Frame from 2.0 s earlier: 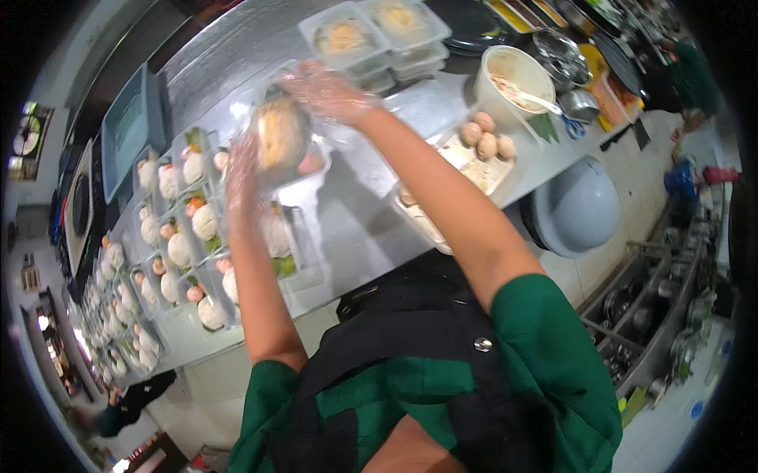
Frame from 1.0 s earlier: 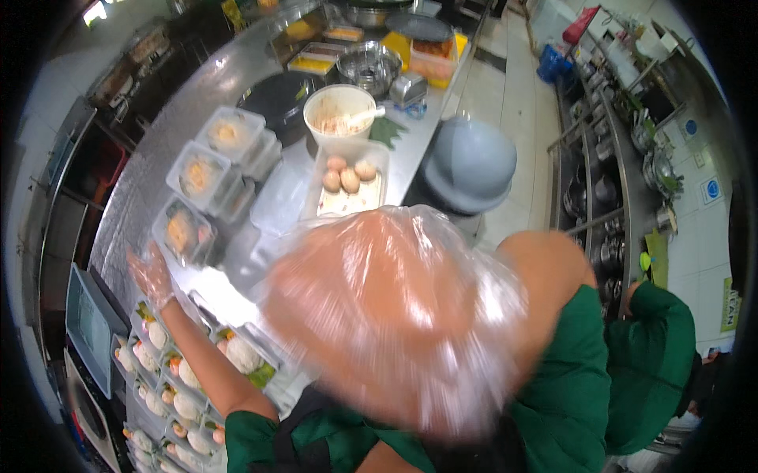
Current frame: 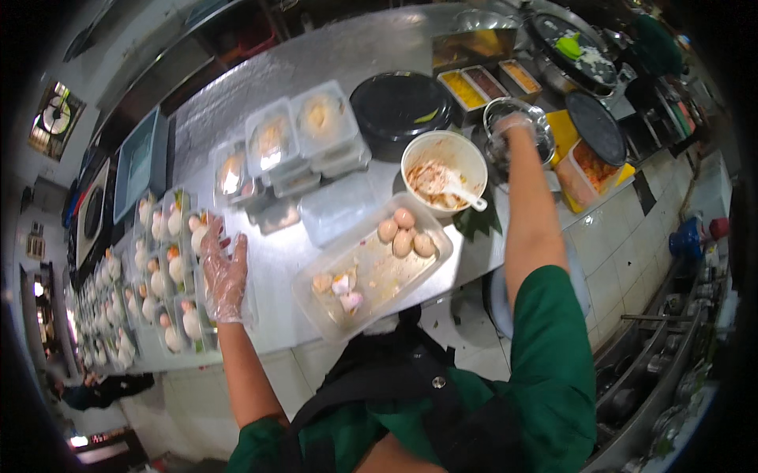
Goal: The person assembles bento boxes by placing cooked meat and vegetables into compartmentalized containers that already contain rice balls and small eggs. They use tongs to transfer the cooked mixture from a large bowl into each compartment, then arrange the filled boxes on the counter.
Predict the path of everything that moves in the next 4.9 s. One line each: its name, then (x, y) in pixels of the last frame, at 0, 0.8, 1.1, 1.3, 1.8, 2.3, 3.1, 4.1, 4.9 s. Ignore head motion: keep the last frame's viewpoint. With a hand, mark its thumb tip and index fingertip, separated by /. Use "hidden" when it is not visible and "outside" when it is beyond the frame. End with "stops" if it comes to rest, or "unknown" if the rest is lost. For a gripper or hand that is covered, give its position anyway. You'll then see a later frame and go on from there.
metal tongs: hidden (542, 263) (574, 322) (606, 328) hidden hidden (700, 168) (656, 99) (633, 32)
left hand: (241, 239)/(220, 220) (464, 292)/(469, 276) (582, 325)/(575, 317) (618, 328)/(612, 322) (522, 119)/(498, 112) (618, 155)/(617, 150) (698, 171)/(701, 165) (659, 105)/(657, 110) (625, 22)/(620, 23)
right hand: (498, 124)/(508, 125) (523, 312)/(547, 286) (571, 373)/(592, 345) (598, 374)/(605, 351) (609, 356)/(610, 353) (598, 387)/(595, 390) (663, 266)/(660, 266) (664, 106)/(662, 110) (637, 36)/(634, 36)

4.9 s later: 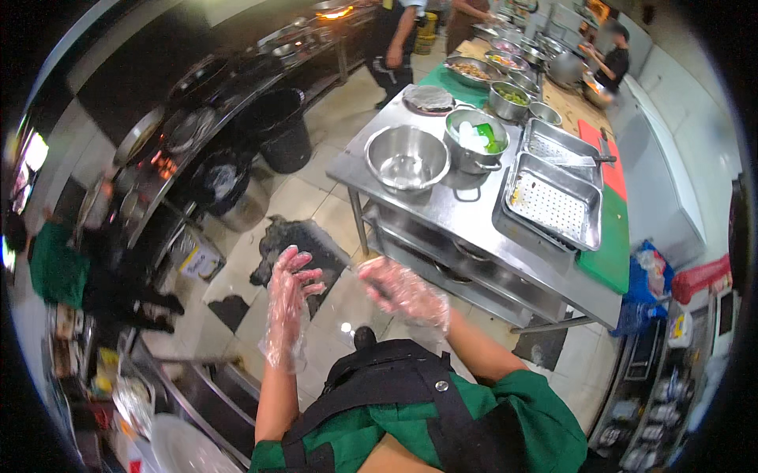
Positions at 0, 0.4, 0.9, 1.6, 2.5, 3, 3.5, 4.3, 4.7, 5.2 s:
metal tongs: (353, 267) (489, 191) (543, 214) (457, 311) (419, 339) (408, 444) outside outside hidden hidden
metal bowl of cooked chopped meat: (473, 72) (473, 72) (473, 72) (471, 67) (434, 59) (485, 92) (541, 410) outside hidden hidden
left hand: (289, 275)/(298, 250) (355, 122)/(347, 122) (447, 65)/(446, 75) (459, 69)/(462, 72) (397, 59)/(399, 61) (425, 104)/(442, 93) (559, 346)/(565, 345) outside unknown
right hand: (374, 288)/(365, 284) (490, 174)/(478, 178) (518, 169)/(522, 183) (442, 273)/(451, 292) (391, 313)/(399, 320) (385, 432)/(392, 424) outside/(477, 470) outside unknown

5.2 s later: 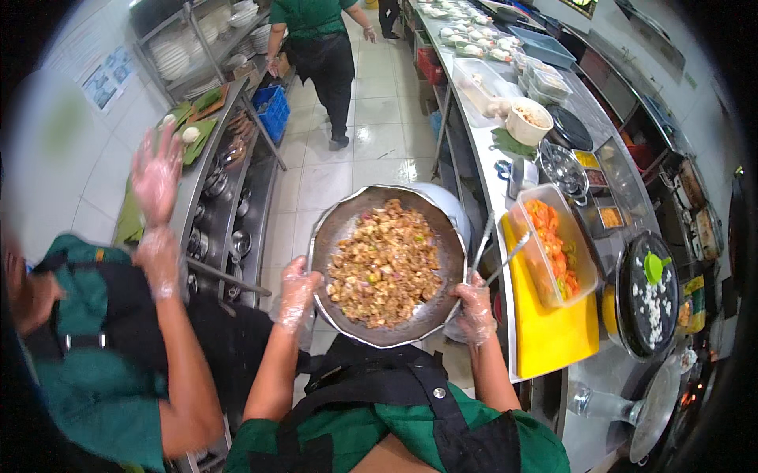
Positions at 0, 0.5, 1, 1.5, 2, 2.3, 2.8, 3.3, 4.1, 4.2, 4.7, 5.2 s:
metal tongs: (491, 258) (440, 148) (430, 102) (371, 38) (342, 13) (301, 10) (231, 46) (218, 42) (218, 42) (223, 40) (247, 30) (251, 30)
metal bowl of cooked chopped meat: (387, 266) (353, 133) (365, 81) (327, 44) (313, 24) (277, 20) (231, 33) (220, 26) stops
black-framed eyeglasses: hidden hidden hidden (216, 41) (216, 41) (216, 41) (216, 41) (220, 35) (248, 8) (247, 10) (247, 1) outside
left hand: (316, 279)/(318, 268) (312, 147)/(314, 144) (346, 95)/(350, 95) (305, 61)/(306, 61) (296, 37)/(294, 38) (265, 32)/(262, 35) (230, 49)/(229, 50) (225, 42)/(224, 45) (239, 22)/(232, 24) (241, 25)/(233, 26) (246, 19)/(244, 20) (243, 13)/(242, 15)
right hand: (451, 290)/(456, 271) (406, 167)/(416, 157) (407, 109)/(415, 106) (358, 47)/(359, 45) (335, 18)/(334, 20) (302, 9)/(303, 14) (239, 23)/(234, 25) (229, 34)/(227, 36) (249, 6)/(250, 9) (247, 8)/(248, 10) outside/(249, 1) outside

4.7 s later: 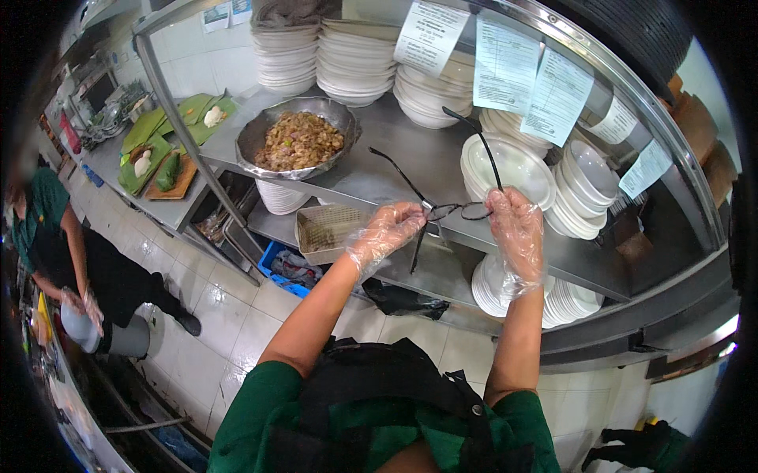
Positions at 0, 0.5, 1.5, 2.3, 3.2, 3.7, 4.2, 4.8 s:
metal tongs: (423, 234) (419, 244) (409, 266) (328, 249) (300, 252) (292, 245) stops
black-framed eyeglasses: (450, 196) (487, 243) (475, 254) hidden hidden hidden hidden hidden
left hand: (424, 220)/(423, 214) (371, 199)/(374, 194) (413, 262)/(406, 262) (315, 239)/(309, 246) (289, 236)/(285, 244) (278, 232)/(275, 239) stops
right hand: (493, 193)/(489, 208) (525, 236)/(522, 251) (517, 249)/(518, 265) unknown

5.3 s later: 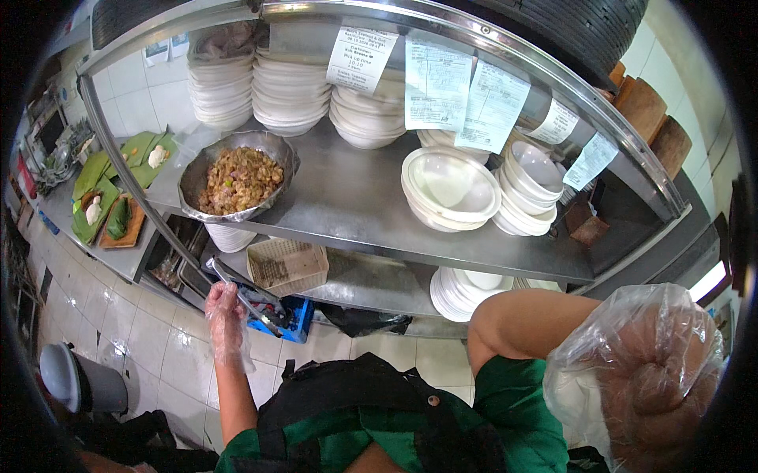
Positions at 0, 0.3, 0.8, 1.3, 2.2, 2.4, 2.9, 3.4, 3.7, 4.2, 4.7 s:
metal tongs: (245, 293) (241, 294) (241, 297) (241, 298) (245, 304) (246, 305) (238, 304) (201, 313) (229, 261) (305, 223) hidden
metal bowl of cooked chopped meat: (239, 176) (239, 176) (239, 176) (239, 176) (239, 176) (239, 176) (239, 176) (239, 176) (239, 176) (239, 176) (227, 187)
left hand: (231, 285)/(229, 292) (225, 286)/(224, 294) (226, 289)/(224, 295) (228, 289)/(226, 297) (231, 296)/(229, 304) (233, 298)/(231, 304) (222, 301)/(223, 307) (200, 308)/(199, 312) (234, 284)/(230, 281) (248, 220)/(225, 212) (226, 216)/(226, 212)

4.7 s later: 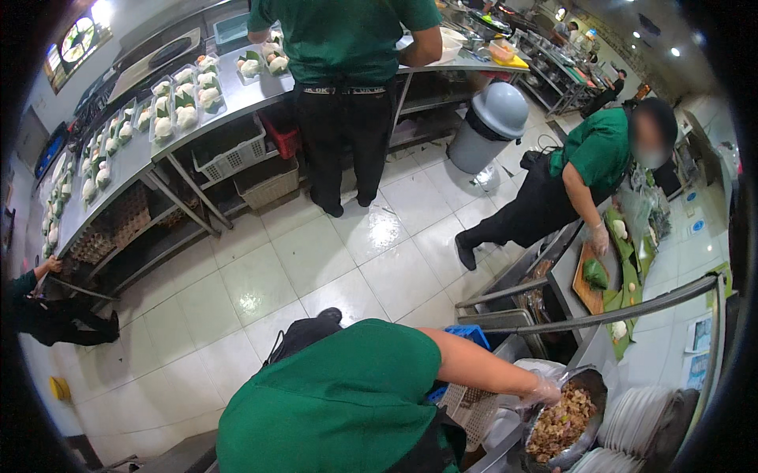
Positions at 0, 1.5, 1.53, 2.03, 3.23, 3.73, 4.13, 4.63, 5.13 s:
metal tongs: hidden (287, 77) (289, 73) (305, 69) (440, 45) (457, 43) (452, 44) (437, 39) (412, 25)
metal bowl of cooked chopped meat: (565, 420) (239, 96) (242, 92) (256, 89) (338, 27) (395, 25) (399, 34) (393, 29) (392, 31)
left hand: (546, 405)/(547, 403) (212, 139)/(206, 133) (214, 134)/(208, 128) (226, 121)/(221, 115) (297, 43)/(287, 45) (378, 38)/(372, 35) (380, 49)/(375, 47) (381, 47)/(373, 49) (367, 64)/(366, 62)
right hand: (530, 435)/(550, 429) (281, 96)/(283, 92) (281, 92)/(284, 90) (311, 72)/(320, 75) (437, 49)/(439, 61) (456, 50)/(461, 55) (454, 50)/(455, 58) (439, 45)/(442, 51) (411, 28)/(414, 24)

